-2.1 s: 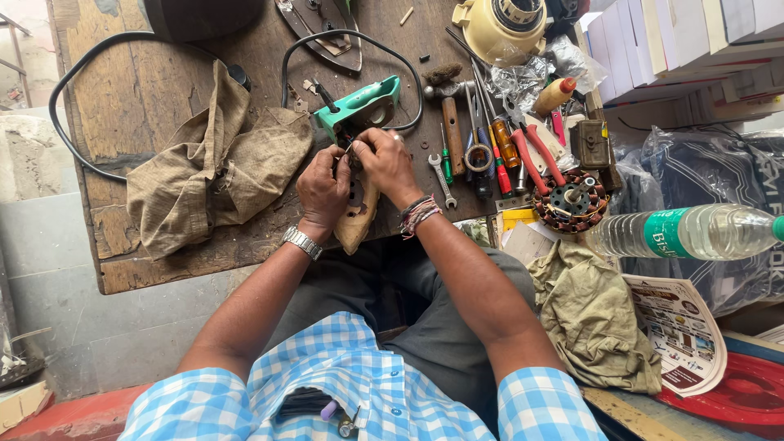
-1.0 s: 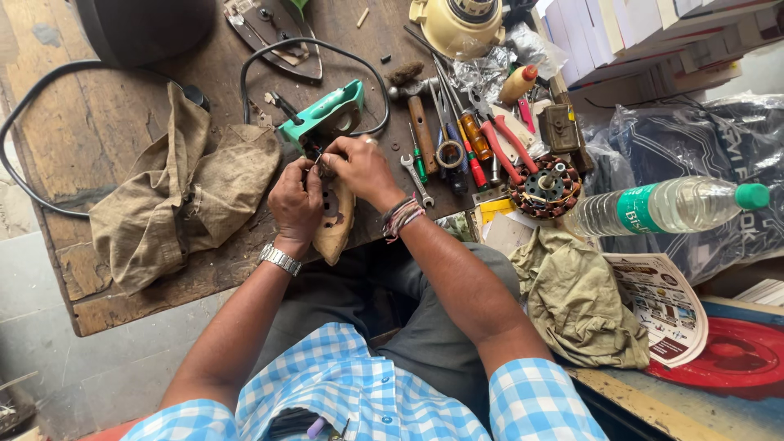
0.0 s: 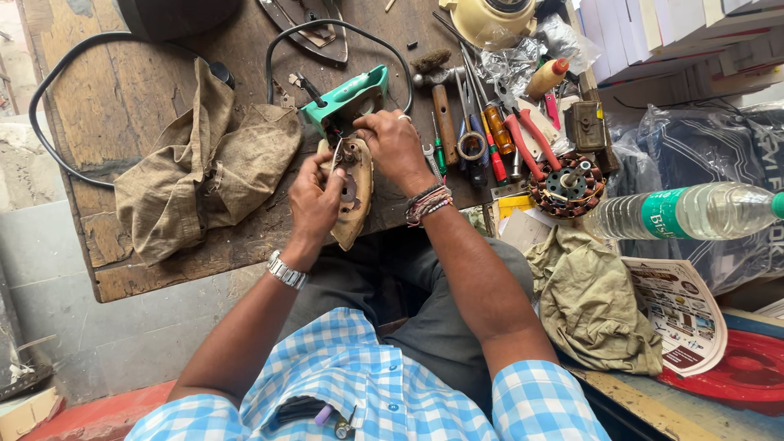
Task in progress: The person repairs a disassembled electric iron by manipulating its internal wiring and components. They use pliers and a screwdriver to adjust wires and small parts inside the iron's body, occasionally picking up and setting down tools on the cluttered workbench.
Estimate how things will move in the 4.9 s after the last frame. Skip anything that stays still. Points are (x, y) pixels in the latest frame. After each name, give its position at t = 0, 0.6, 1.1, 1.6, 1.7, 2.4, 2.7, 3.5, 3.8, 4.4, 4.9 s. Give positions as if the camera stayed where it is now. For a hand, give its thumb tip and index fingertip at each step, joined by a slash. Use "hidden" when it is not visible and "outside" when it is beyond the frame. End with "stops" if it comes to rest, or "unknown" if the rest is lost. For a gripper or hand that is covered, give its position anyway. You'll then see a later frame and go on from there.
red-handled pliers: (526, 132) (526, 132) (526, 132) (526, 132) (526, 132) (526, 132) (526, 132) (520, 125) (514, 123) (402, 164) (393, 167)
thin white wire: (336, 156) (347, 149) (349, 163) (351, 175) (347, 172) (333, 156) (332, 149) (335, 142) hidden hidden hidden
left hand: (339, 173)/(334, 162) (380, 187)/(385, 175) (389, 196)/(392, 186) (366, 198)/(365, 187) (348, 196)/(351, 188) (326, 175)/(314, 164) (333, 152)/(326, 152) stops
right hand: (358, 133)/(358, 125) (345, 154)/(352, 143) (346, 152)/(354, 151) (350, 152)/(349, 147) (348, 151)/(347, 144) (347, 149)/(350, 143) (344, 148)/(346, 143) (514, 148)/(528, 134) (511, 133)/(525, 132) (431, 188)/(412, 167) (427, 193)/(406, 170)

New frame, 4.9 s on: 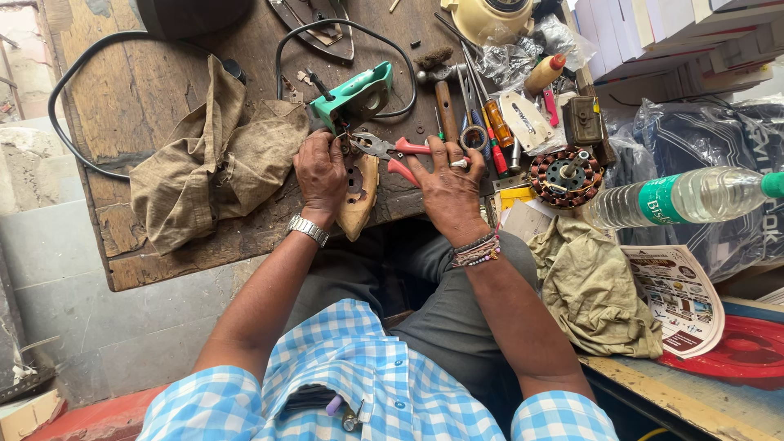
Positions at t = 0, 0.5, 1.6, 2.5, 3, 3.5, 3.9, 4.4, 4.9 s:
red-handled pliers: (398, 153) (387, 163) (497, 111) (507, 115) stops
thin white wire: hidden hidden (344, 147) hidden hidden hidden hidden (389, 165) (389, 165)
left hand: (338, 141)/(333, 140) (337, 142)/(333, 140) (353, 165)/(342, 167) (372, 182)/(364, 182) (373, 181)/(364, 183) (375, 183)/(368, 181) (377, 181)/(370, 178) stops
right hand: (431, 180)/(411, 157) (418, 187)/(403, 169) (487, 134)/(512, 102) (349, 139)/(352, 120) (346, 134)/(350, 129) (351, 130)/(359, 131) (350, 131)/(360, 135) (491, 124)/(490, 118) (486, 127)/(489, 122)

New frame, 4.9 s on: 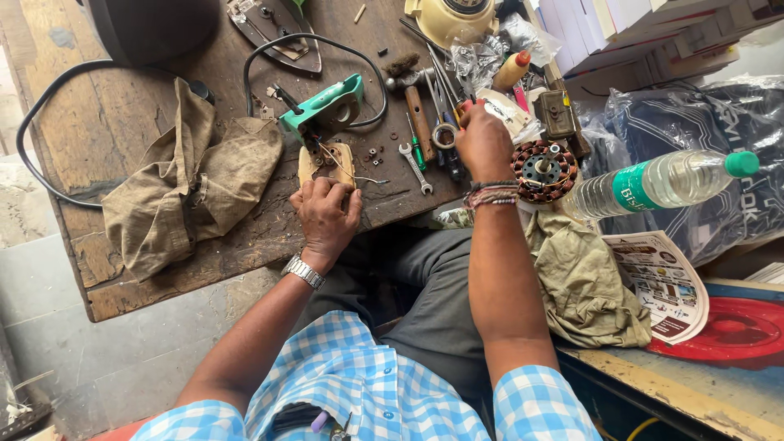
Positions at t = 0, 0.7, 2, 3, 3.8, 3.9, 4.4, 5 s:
small cream insulating sleeve: (359, 13) (359, 13) (362, 26) hidden (380, 96) (389, 131) (393, 168) (392, 172)
left hand: (359, 193)/(350, 191) (358, 193)/(349, 190) (359, 196)/(353, 195) (358, 189)/(350, 188) (362, 187)/(352, 183) (364, 186)/(354, 184) (361, 191)/(352, 184) (368, 193)/(358, 170)
right hand: (460, 132)/(463, 127) (359, 129)/(359, 114) (339, 47)/(351, 28) (373, 46)/(374, 52) (392, 110)/(397, 103) (399, 142)/(401, 134) (399, 173)/(403, 167) (465, 133)/(485, 126)

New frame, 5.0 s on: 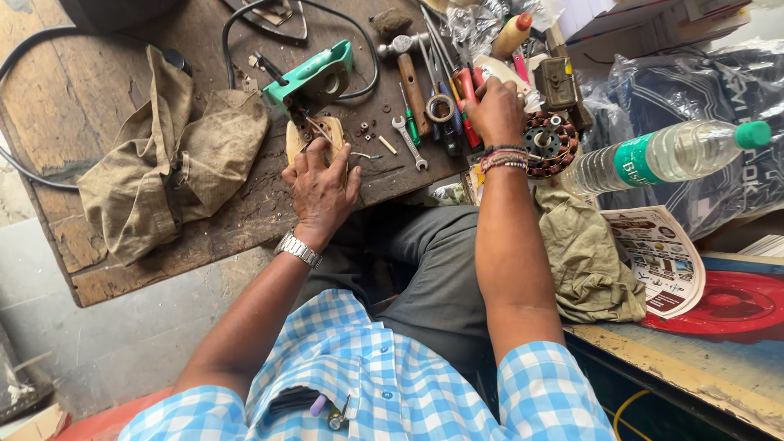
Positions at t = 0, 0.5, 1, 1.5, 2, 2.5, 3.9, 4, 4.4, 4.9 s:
red-handled pliers: (470, 86) (482, 88) (345, 199) (332, 191) (331, 185) (363, 169) (350, 141) (350, 141) (347, 141) (349, 148)
thin white wire: (360, 154) (301, 145) (280, 148) (298, 173) (295, 173) (280, 139) (251, 177) stops
left hand: (359, 170)/(347, 146) (299, 166)/(289, 152) (273, 165)/(275, 165) (295, 176)/(293, 174) (292, 180)/(290, 175) (283, 147)/(291, 137) (327, 117)/(326, 116) (325, 115)/(324, 116) (323, 113)/(322, 114) (318, 114)/(322, 118)
right hand: (462, 105)/(482, 97) (482, 72)/(480, 85) (348, 225)/(363, 229) (335, 210)/(341, 219) (331, 212)/(346, 209) (366, 176)/(351, 180) (346, 173)/(363, 150) (344, 173)/(362, 152) (341, 174)/(359, 153) (355, 159)/(343, 170)

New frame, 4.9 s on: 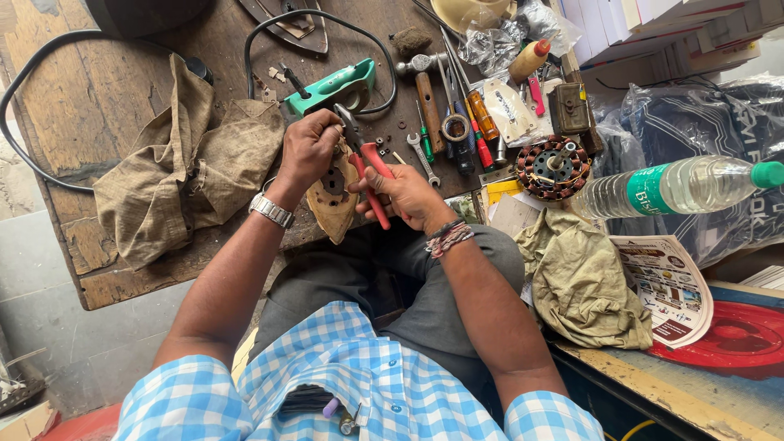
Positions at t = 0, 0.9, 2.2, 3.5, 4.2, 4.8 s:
red-handled pliers: (366, 159) (487, 103) stops
left hand: (335, 123)/(339, 127) (341, 142)/(333, 121) (342, 146)/(338, 145) (340, 148)/(341, 141) (303, 154)/(291, 127) (283, 196)/(276, 185)
right hand: (371, 169)/(357, 179) (475, 119)/(492, 96) (351, 151)/(352, 159) (354, 151)/(368, 149) (421, 140)/(430, 140) (397, 175)/(407, 166)

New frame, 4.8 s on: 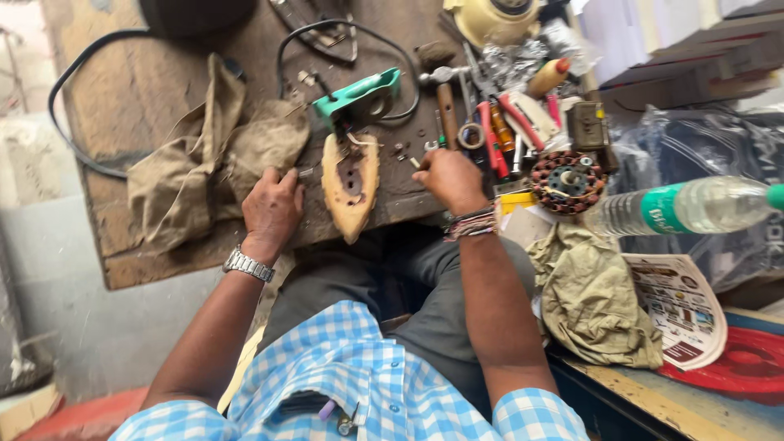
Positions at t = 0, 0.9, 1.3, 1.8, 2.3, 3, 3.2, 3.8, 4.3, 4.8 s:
roll of black tape: (472, 136) (472, 136) (472, 136) (472, 136) (472, 136) (472, 136) (475, 123) (383, 162) (370, 188) (368, 184)
left hand: (302, 191)/(296, 179) (365, 202)/(355, 199) (304, 168)/(286, 151) (287, 177)/(280, 174) (295, 175)/(285, 183) (294, 173)/(289, 173) (297, 175)/(293, 173) (379, 189)/(372, 161) (371, 210)/(366, 199) (372, 203)/(363, 197)
right hand: (414, 178)/(424, 169) (375, 200)/(375, 192) (421, 141)/(435, 112) (432, 174)/(445, 157) (522, 146)/(524, 143) (511, 159)/(513, 152) (472, 148)/(480, 129) (387, 174)/(381, 173) (386, 192)/(384, 160) (390, 175)/(390, 174)

